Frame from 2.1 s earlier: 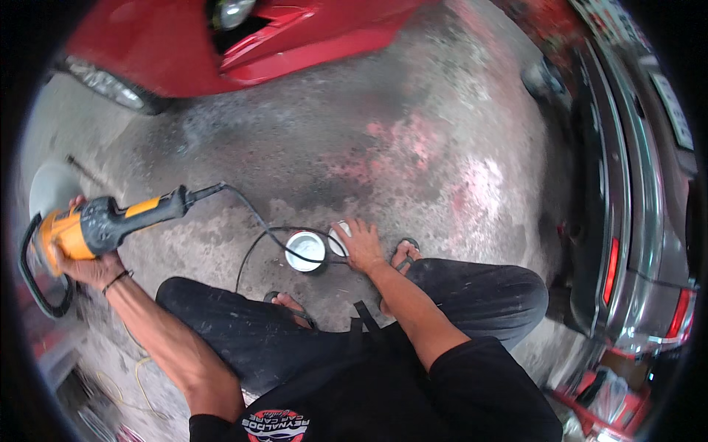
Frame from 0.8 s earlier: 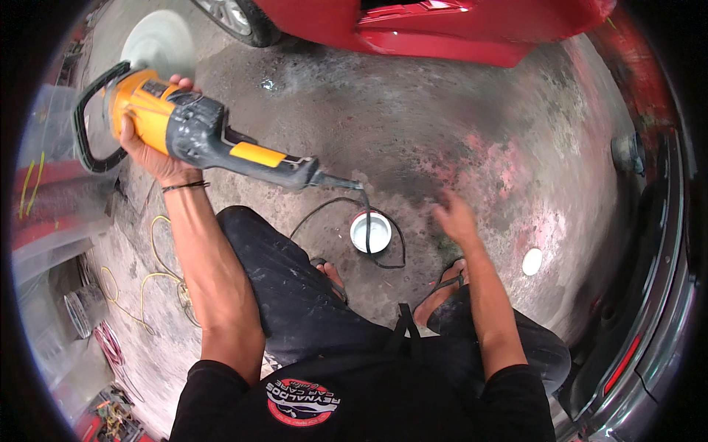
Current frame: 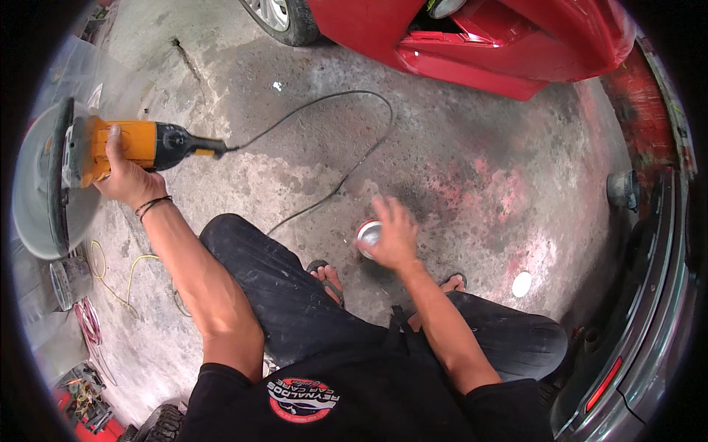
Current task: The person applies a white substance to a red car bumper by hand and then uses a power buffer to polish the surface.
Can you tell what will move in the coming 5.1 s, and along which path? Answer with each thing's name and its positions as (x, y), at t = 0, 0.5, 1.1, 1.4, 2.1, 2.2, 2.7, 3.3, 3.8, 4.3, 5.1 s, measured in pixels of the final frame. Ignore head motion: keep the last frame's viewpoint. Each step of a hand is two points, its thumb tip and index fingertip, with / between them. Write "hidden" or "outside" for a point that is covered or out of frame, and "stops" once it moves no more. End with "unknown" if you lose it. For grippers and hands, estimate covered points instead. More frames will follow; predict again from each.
orange power buffer with wool pad and cord: (120, 149) (145, 130) (199, 90) (210, 81) (193, 91) (189, 93) (191, 93) (191, 92) (186, 95) (190, 95) (192, 100)
red tub of white polishing compound: (372, 236) (437, 213) (480, 203) stops
left hand: (117, 125)/(96, 131) (140, 115)/(134, 112) (205, 75)/(198, 69) (220, 69)/(208, 67) (203, 77)/(196, 76) (199, 80)/(193, 78) (201, 79)/(195, 78) (203, 77)/(198, 75) (197, 81)/(195, 79) (192, 85)/(192, 81) (188, 89)/(201, 82)
right hand: (367, 235)/(383, 198) (423, 223)/(451, 194) (458, 216)/(479, 197) (463, 213)/(481, 199) outside outside outside outside (386, 66)/(366, 38) outside (447, 42)/outside

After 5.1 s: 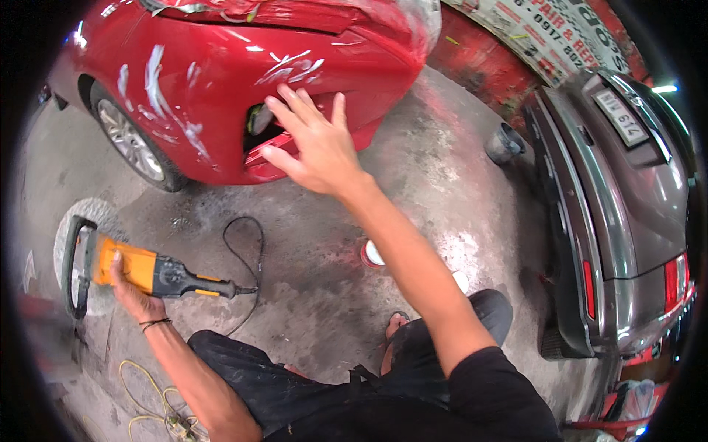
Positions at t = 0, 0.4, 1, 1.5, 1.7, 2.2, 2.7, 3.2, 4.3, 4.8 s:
right hand: (272, 154)/(283, 100) (374, 253)/(385, 246) (365, 251)/(379, 240) (282, 84)/(312, 56) (149, 184)/(143, 132) (250, 103)/(282, 60) (224, 142)/(242, 89) (359, 106)/(376, 103) (221, 152)/(208, 108) (240, 187)/(223, 171)

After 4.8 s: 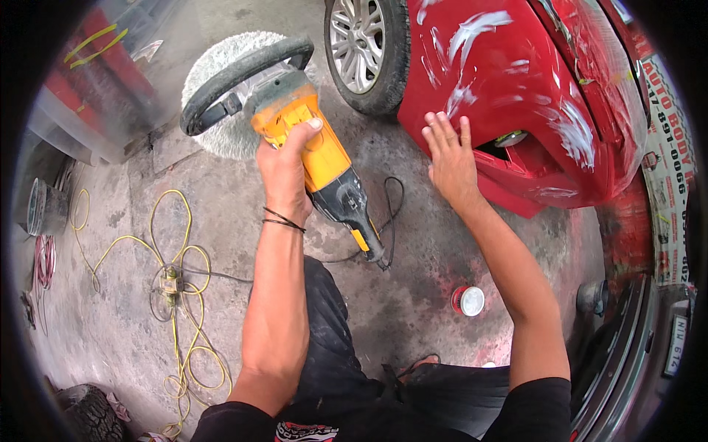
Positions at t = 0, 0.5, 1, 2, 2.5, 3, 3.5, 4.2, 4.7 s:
orange power buffer with wool pad and cord: (291, 124) (293, 124) (298, 122) (377, 143) (393, 163) (391, 159) (402, 245) (474, 301) (488, 254)
left hand: (316, 124)/(303, 113) (314, 122)/(304, 113) (325, 124)/(311, 112) (336, 171)/(406, 149) (400, 198)/(420, 168) (397, 197)/(419, 169) (414, 286)/(418, 250) (461, 329)/(470, 298) (491, 296)/(499, 251)
right hand: (432, 163)/(427, 137) (454, 82)/(454, 39) (426, 123)/(420, 89) (499, 29)/(455, 11) (471, 64)/(479, 65) (464, 116)/(478, 107) (446, 221)/(441, 207) (510, 315)/(507, 294) (437, 306)/(447, 284)

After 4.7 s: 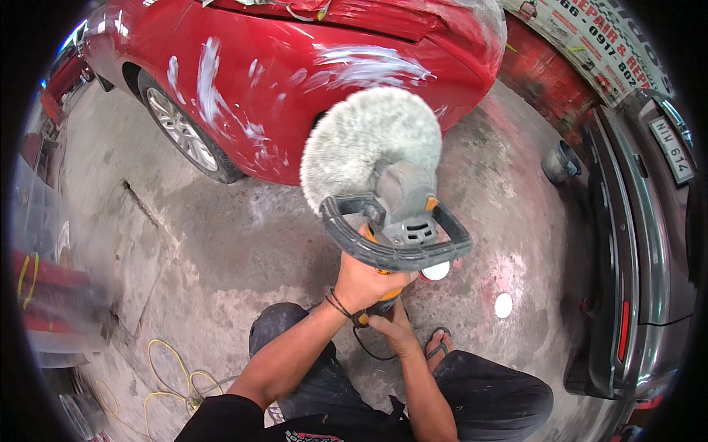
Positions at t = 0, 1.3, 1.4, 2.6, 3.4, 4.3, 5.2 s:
orange power buffer with wool pad and cord: (389, 234) (386, 178) (401, 180) (464, 183) (445, 185) (431, 199) (432, 199)
left hand: (412, 275)/(392, 228) (437, 221)/(413, 187) (444, 217)/(422, 184) (476, 208)/(447, 182) (470, 214)/(442, 187) (449, 221)/(422, 199) (452, 221)/(418, 193)
right hand: (375, 311)/(382, 279) (373, 269)/(380, 222) (383, 263)/(388, 222) (438, 247)/(430, 250) (416, 266)/(409, 260) (407, 270)/(404, 269) (408, 271)/(401, 266)

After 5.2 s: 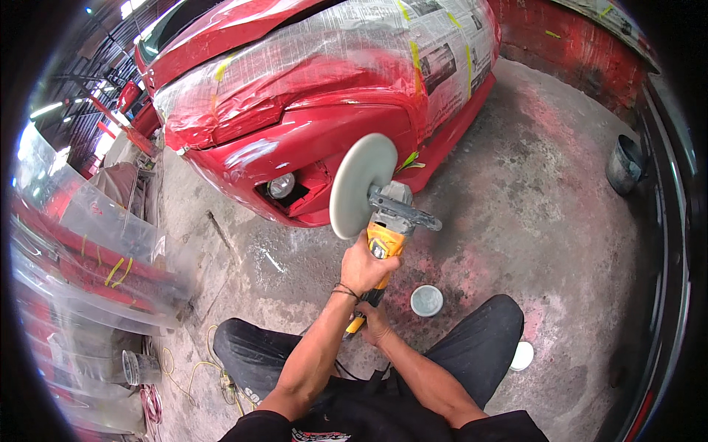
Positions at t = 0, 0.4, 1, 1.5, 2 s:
orange power buffer with wool pad and cord: (386, 235) (398, 226) (334, 239) (390, 216) (327, 250)
left hand: (399, 258)/(374, 231) (407, 252)/(381, 226) (359, 262)/(344, 238) (400, 245)/(375, 218) (343, 275)/(332, 249)
right hand: (354, 301)/(354, 296) (360, 293)/(357, 282) (325, 307)/(343, 278) (358, 283)/(373, 269) (329, 310)/(348, 285)

